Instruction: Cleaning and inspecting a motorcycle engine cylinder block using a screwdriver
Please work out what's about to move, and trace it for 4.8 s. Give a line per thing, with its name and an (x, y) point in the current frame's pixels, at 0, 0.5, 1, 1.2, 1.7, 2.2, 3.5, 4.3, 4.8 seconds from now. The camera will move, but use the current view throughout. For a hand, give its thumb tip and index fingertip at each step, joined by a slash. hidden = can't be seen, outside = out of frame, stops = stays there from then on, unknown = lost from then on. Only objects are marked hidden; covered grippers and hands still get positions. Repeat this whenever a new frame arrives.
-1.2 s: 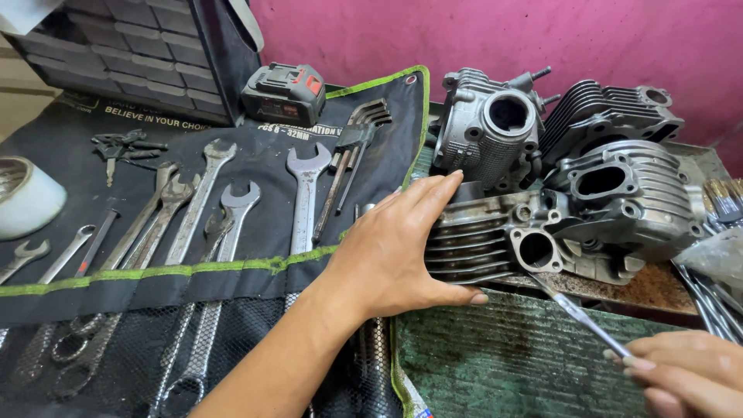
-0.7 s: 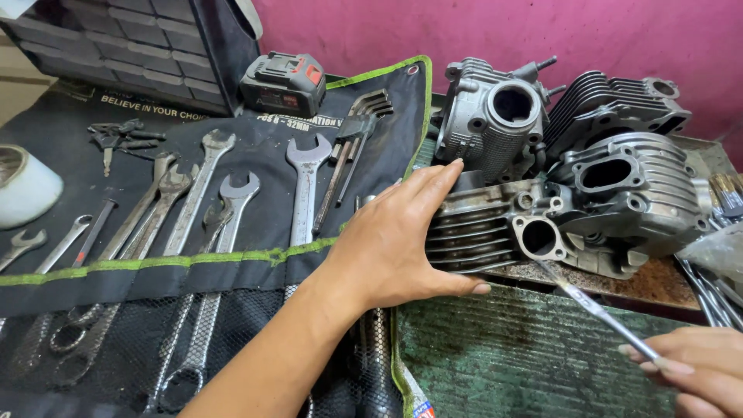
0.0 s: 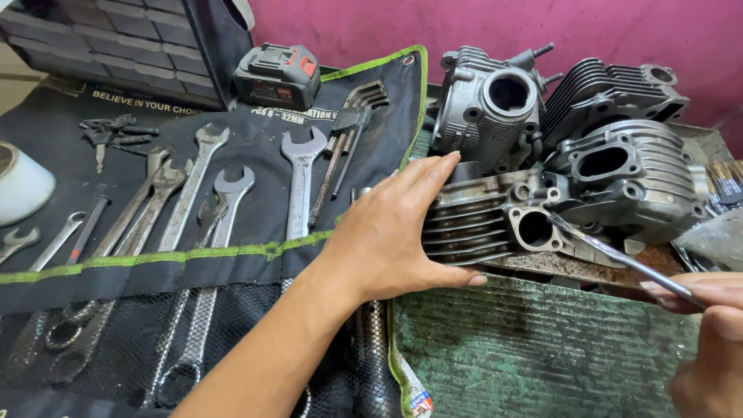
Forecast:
thin screwdriver-like brush: (633, 264) (638, 252) (618, 260) (627, 258) (626, 263) (631, 246) (609, 278) (607, 279) (614, 278)
right hand: (726, 319)/(684, 296) (708, 315)/(693, 297) (710, 318)/(678, 294) (710, 319)/(678, 296) (700, 333)/(669, 304) (716, 345)/(679, 304) (667, 335)/(646, 315) (655, 327)/(638, 309) (674, 337)/(655, 314)

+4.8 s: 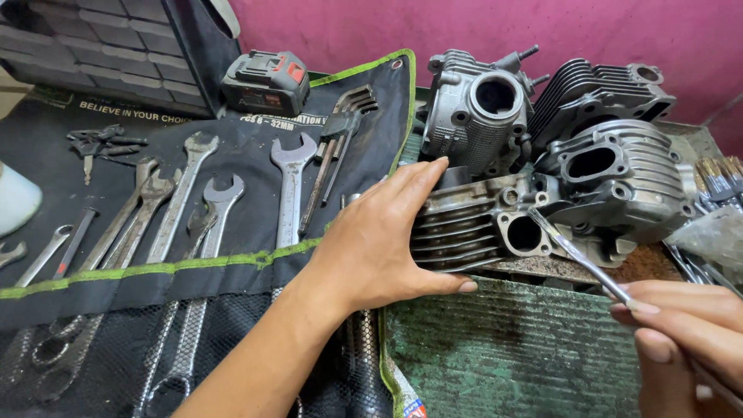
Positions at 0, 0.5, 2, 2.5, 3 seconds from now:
finned metal engine cylinder block: (472, 222) (473, 223) (474, 222) (480, 229) (473, 263)
thin screwdriver-like brush: (604, 280) (612, 278) (617, 292) (657, 299) hidden
left hand: (470, 292)/(444, 161) (469, 294)/(445, 161) (465, 301)/(446, 154) (478, 288)/(456, 155) (475, 285)/(454, 178)
right hand: (664, 339)/(645, 316) (686, 344)/(655, 319) (715, 363)/(681, 336) (708, 325)/(682, 321) unknown

